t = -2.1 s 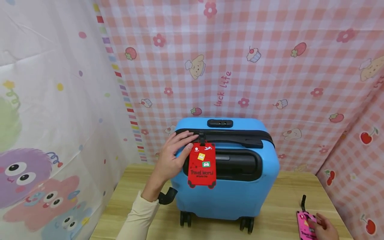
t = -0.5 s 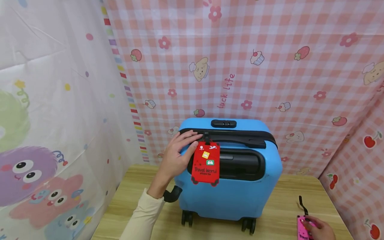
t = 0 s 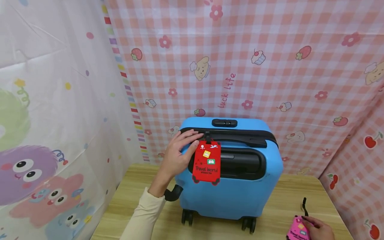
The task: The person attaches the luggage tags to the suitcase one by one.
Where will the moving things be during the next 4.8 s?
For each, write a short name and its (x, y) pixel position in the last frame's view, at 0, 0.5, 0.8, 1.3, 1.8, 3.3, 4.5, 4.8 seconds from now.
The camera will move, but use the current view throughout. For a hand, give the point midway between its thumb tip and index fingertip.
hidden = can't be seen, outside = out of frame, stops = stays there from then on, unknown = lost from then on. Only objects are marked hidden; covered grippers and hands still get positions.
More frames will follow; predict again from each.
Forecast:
pink luggage tag: (299, 230) (297, 225) (297, 215) (297, 197) (303, 184) (264, 195) (252, 175) (250, 169)
right hand: (297, 215) (295, 207) (297, 196) (296, 177) (302, 160) (252, 164) (244, 148) (241, 144)

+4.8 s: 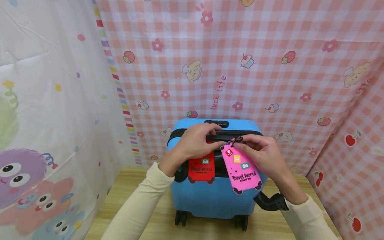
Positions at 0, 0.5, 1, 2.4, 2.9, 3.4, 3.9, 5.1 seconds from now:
pink luggage tag: (241, 167) (241, 165) (235, 168) (230, 164) stops
left hand: (221, 137) (223, 139) (223, 136) (219, 128) (220, 130) (219, 129) (220, 133) (221, 136)
right hand: (232, 143) (231, 142) (229, 143) (227, 142) (228, 141) (225, 142) (225, 139) (227, 136)

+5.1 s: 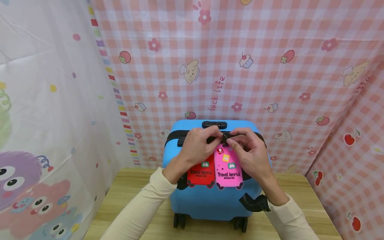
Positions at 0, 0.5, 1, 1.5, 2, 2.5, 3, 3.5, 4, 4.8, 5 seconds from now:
right hand: (227, 137) (227, 140) (226, 139) (227, 141) (227, 141) (224, 143) (225, 145) (222, 144) (224, 144) (225, 141) (225, 141)

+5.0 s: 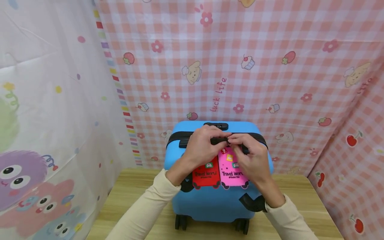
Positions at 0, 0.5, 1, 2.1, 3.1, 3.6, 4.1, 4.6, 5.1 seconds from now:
right hand: (227, 142) (229, 143) (226, 145) (229, 134) (229, 137) (228, 139) stops

